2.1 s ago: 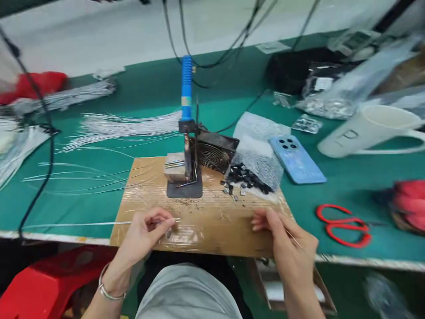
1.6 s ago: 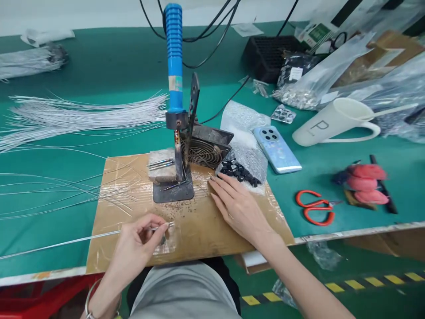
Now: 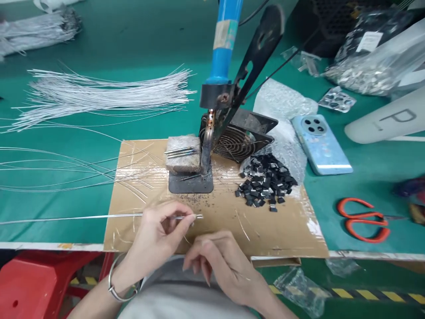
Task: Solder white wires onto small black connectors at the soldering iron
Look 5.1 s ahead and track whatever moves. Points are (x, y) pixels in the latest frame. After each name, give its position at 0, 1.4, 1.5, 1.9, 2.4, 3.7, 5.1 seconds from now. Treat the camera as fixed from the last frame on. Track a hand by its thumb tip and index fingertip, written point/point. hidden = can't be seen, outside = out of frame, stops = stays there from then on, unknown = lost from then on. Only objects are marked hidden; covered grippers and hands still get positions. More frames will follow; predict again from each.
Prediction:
pair of white wires: (100, 216) (105, 215) (107, 216) (99, 211) (95, 208) (97, 207) (98, 213)
small black connector: hidden (234, 196) (234, 197) (236, 195) (241, 193) (251, 190) hidden
piece of solder wire: (243, 227) (269, 232) (267, 231) (274, 240) (289, 238) (300, 234) hidden
left hand: (193, 215)/(192, 223) (193, 225)/(197, 225) (193, 227)/(198, 226) (189, 220)/(191, 225) (188, 212)/(189, 217) (188, 206)/(186, 214) (195, 205)/(190, 212)
right hand: (201, 241)/(187, 276) (234, 202)/(239, 198) (234, 203)/(240, 198) (238, 198)/(237, 196) (245, 200)/(243, 195) (253, 192)/(257, 190) unknown

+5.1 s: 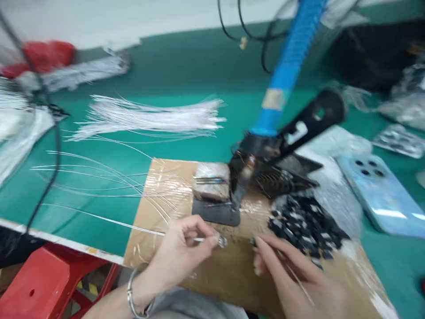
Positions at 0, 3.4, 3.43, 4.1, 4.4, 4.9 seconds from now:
pair of white wires: (129, 226) (133, 238) (136, 238) (135, 221) (140, 221) (142, 221)
small black connector: hidden (264, 254) (261, 252) (230, 241) stops
piece of solder wire: hidden (308, 312) (307, 306) (272, 271) (274, 276) (274, 277)
left hand: (222, 239)/(216, 245) (214, 259)/(213, 264) (213, 256)/(211, 261) (217, 236)/(214, 245) (224, 239)/(220, 248) (226, 240)/(223, 250)

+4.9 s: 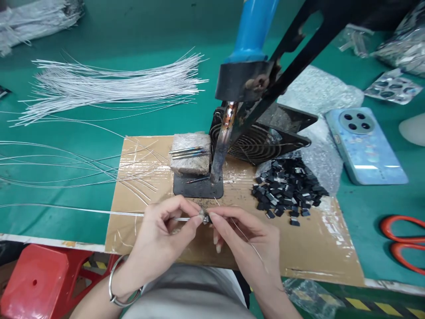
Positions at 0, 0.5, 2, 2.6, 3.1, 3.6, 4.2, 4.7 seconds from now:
pair of white wires: (103, 212) (102, 212) (102, 207) (103, 202) (105, 198) (105, 195) stops
small black connector: (208, 217) (208, 219) (210, 210) (210, 200) (211, 194) (212, 191) stops
piece of solder wire: (251, 244) (251, 245) (239, 208) (262, 244) (256, 235) (259, 231) (259, 229) (259, 227)
left hand: (204, 215)/(201, 226) (203, 217)/(202, 230) (200, 208)/(201, 218) (204, 200)/(203, 209) (204, 193)/(201, 201) (205, 188)/(203, 194) stops
right hand: (212, 216)/(207, 214) (212, 218)/(209, 218) (249, 211)/(238, 188) (233, 210)/(237, 227) (230, 206)/(234, 221) (231, 201)/(236, 217) (229, 197)/(236, 214) (231, 197)/(236, 213)

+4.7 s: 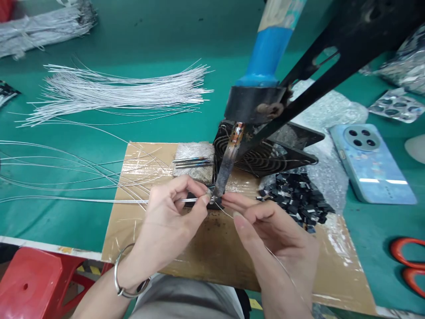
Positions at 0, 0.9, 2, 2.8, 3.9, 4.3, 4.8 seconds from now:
piece of solder wire: (265, 246) (265, 247) (265, 249) (261, 251) (260, 253) (255, 251) (254, 251)
right hand: (236, 211)/(240, 229) (235, 212)/(241, 231) (236, 213)/(240, 230) (233, 215)/(238, 233) (230, 218)/(236, 234) (229, 218)/(235, 234) (228, 221)/(233, 233)

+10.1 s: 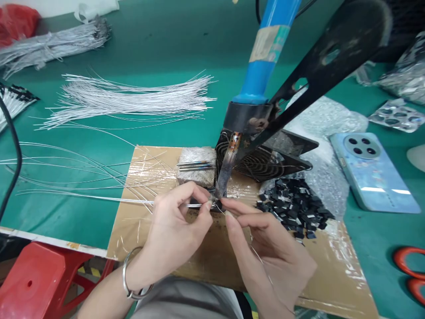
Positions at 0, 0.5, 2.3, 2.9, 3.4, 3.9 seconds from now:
pair of white wires: (116, 199) (116, 199) (116, 200) (117, 200) (118, 215) (134, 224)
small black connector: (218, 205) (218, 205) (217, 206) (217, 207) (215, 234) (208, 255)
piece of solder wire: (252, 248) (253, 249) (251, 249) (251, 250) (321, 238) (329, 246)
left hand: (208, 205)/(212, 212) (208, 205)/(211, 212) (209, 206)/(212, 213) (208, 206)/(212, 213) (201, 235)/(205, 241) (136, 218)/(151, 208)
right hand: (226, 222)/(231, 228) (225, 222)/(230, 228) (223, 223)/(226, 225) (223, 224)/(227, 228) (362, 244)/(310, 228) (338, 241)/(299, 235)

